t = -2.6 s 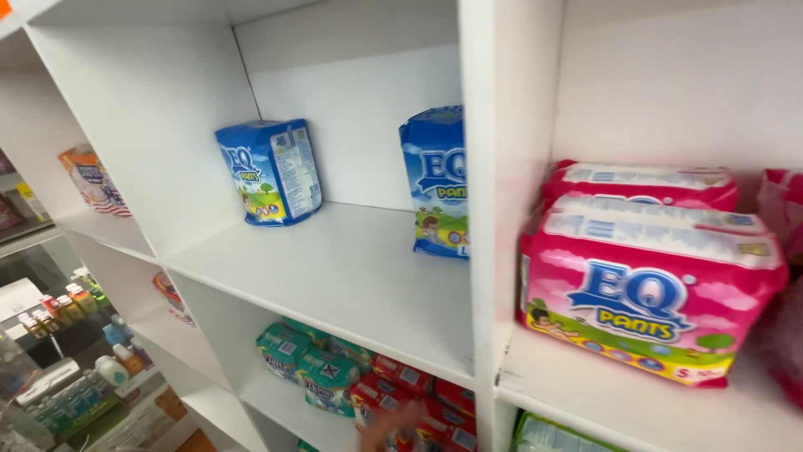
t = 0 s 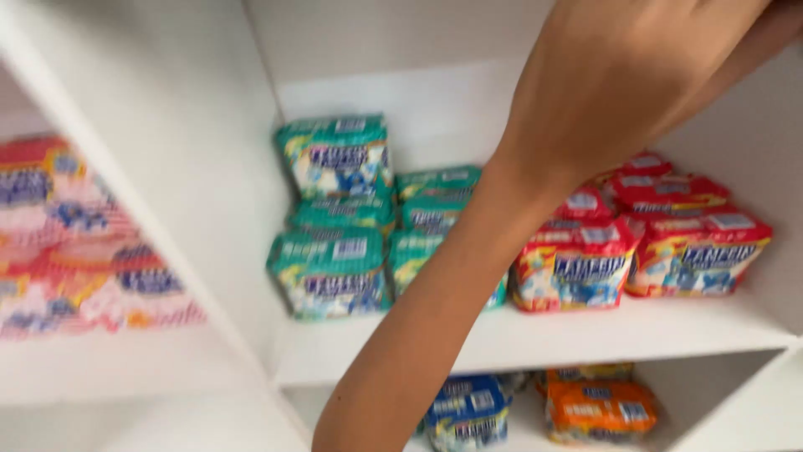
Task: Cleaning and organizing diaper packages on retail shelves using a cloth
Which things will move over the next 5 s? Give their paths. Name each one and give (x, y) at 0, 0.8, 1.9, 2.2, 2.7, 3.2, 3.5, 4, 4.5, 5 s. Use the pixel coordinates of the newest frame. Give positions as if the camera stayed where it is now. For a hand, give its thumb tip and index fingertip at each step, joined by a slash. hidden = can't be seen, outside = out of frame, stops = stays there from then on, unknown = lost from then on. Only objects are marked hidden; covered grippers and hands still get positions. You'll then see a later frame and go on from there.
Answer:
black sock-like cloth: hidden (499, 237) (500, 257) (513, 261) (490, 292) (494, 294) (534, 300) (488, 279) (507, 289) (564, 268)
teal Lampein diaper pack with crossed-out barcode: (433, 266) (433, 266) (511, 297) (493, 311) (510, 324) (507, 355) (495, 351) (470, 337) (528, 343) (509, 347)
left hand: (714, 240)/(700, 157) (476, 284)/(452, 238) (460, 293)/(443, 249) (499, 317)/(466, 274) (445, 281)/(454, 258) (442, 284)/(459, 262) (452, 288)/(463, 265) (452, 289)/(440, 251) (481, 303)/(474, 260) (421, 289)/(458, 262)

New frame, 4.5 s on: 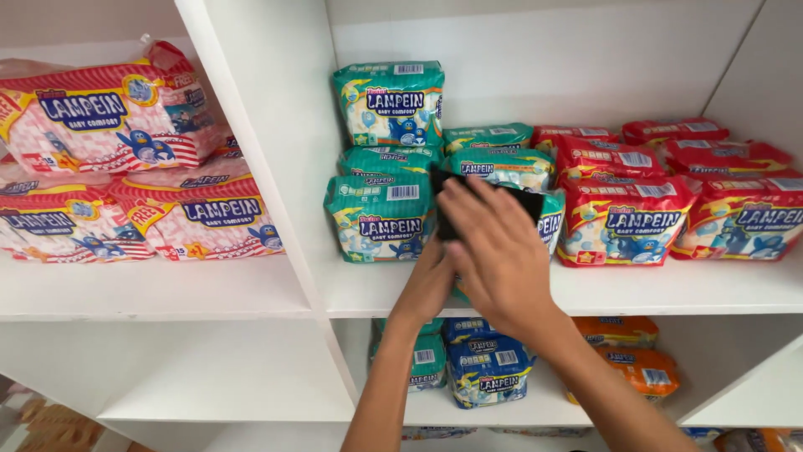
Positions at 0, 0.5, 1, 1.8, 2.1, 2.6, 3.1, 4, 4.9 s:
black sock-like cloth: (489, 205) (542, 204) (507, 166) (495, 285) (553, 239) (591, 177) (530, 188) (540, 201) (621, 191)
teal Lampein diaper pack with crossed-out barcode: (502, 241) (488, 249) (474, 238) (479, 187) (494, 210) (498, 215) (514, 240) (517, 238) (523, 209)
left hand: (468, 223)/(466, 196) (419, 211)/(451, 196) (416, 204)/(445, 203) (436, 208)/(433, 185) (450, 229)/(443, 218) (456, 240)/(438, 206) (498, 257)/(486, 203) (526, 291)/(516, 256) (533, 257)/(481, 158)
right hand: (457, 236)/(446, 190) (533, 182)/(525, 202) (511, 217)/(501, 167) (523, 205)/(483, 206) (575, 189)/(528, 181) (567, 217)/(590, 172) (477, 196)/(478, 174) (509, 245)/(496, 212) (661, 123)/(618, 133)

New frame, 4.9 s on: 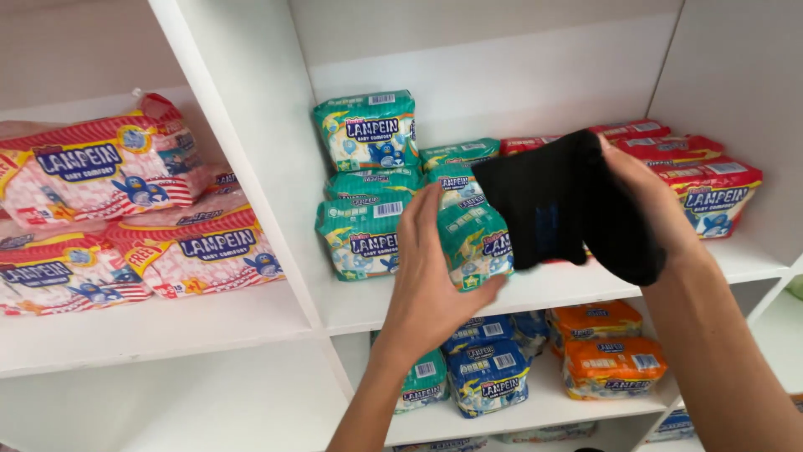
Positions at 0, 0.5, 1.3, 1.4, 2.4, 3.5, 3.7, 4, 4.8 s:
black sock-like cloth: (571, 207) (521, 240) (492, 259) (495, 272) (489, 220) (534, 322) (544, 196) (533, 326) (600, 265)
teal Lampein diaper pack with crossed-out barcode: (483, 232) (475, 232) (475, 232) (475, 232) (466, 256) (475, 259) (539, 292) (528, 240) (488, 242)
left hand: (501, 275)/(443, 189) (514, 261)/(481, 221) (498, 263)/(493, 238) (487, 260)/(487, 241) (474, 297)/(412, 212) (423, 255)/(424, 243) (464, 273)/(479, 248) (448, 241)/(454, 213) (420, 253)/(432, 232)
right hand: (593, 146)/(561, 156) (582, 166)/(523, 180) (550, 216)/(524, 177) (549, 207)/(531, 186) (470, 237)/(485, 210) (542, 263)/(514, 274) (555, 272)/(532, 269) (550, 289)/(546, 260) (662, 273)/(638, 224)

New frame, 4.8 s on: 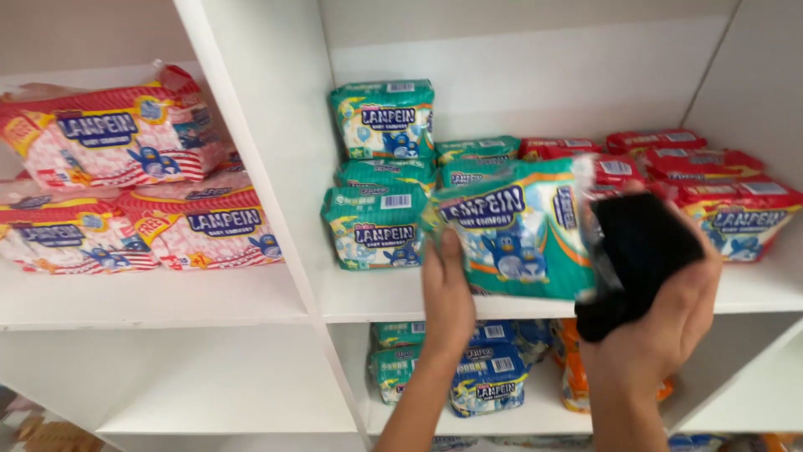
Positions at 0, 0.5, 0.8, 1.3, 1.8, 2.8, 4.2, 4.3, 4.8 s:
black sock-like cloth: (634, 257) (537, 225) (564, 207) (557, 225) (531, 319) (570, 275) (492, 275) (485, 277) (440, 258)
teal Lampein diaper pack with crossed-out barcode: (517, 230) (489, 240) (493, 239) (487, 247) (487, 247) (487, 247) (473, 235) (476, 232) (465, 222)
left hand: (448, 235)/(459, 217) (464, 252)/(431, 211) (458, 258)/(445, 212) (553, 339)/(548, 322) (534, 322)/(539, 288) (519, 310)/(496, 258) (425, 245)/(389, 183) (431, 266)/(391, 193) (412, 251)/(389, 193)
right hand: (701, 268)/(678, 219) (542, 197)/(552, 195) (588, 148)/(586, 150) (584, 126)/(598, 116) (592, 263)/(549, 255) (574, 279)/(591, 286) (482, 282)/(493, 264) (477, 285)/(489, 269) (448, 271)/(457, 261)

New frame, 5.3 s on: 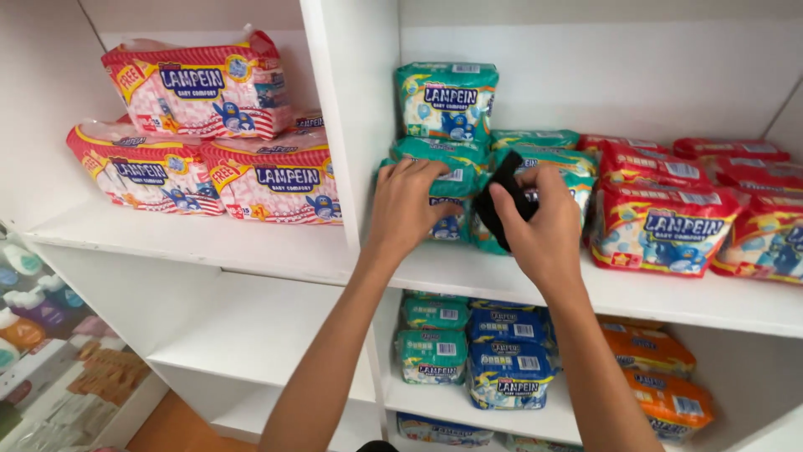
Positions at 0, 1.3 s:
black sock-like cloth: (502, 198) (451, 191)
left hand: (458, 213)/(449, 172) (451, 215)/(467, 175)
right hand: (494, 188)/(515, 186) (451, 196)/(449, 156)

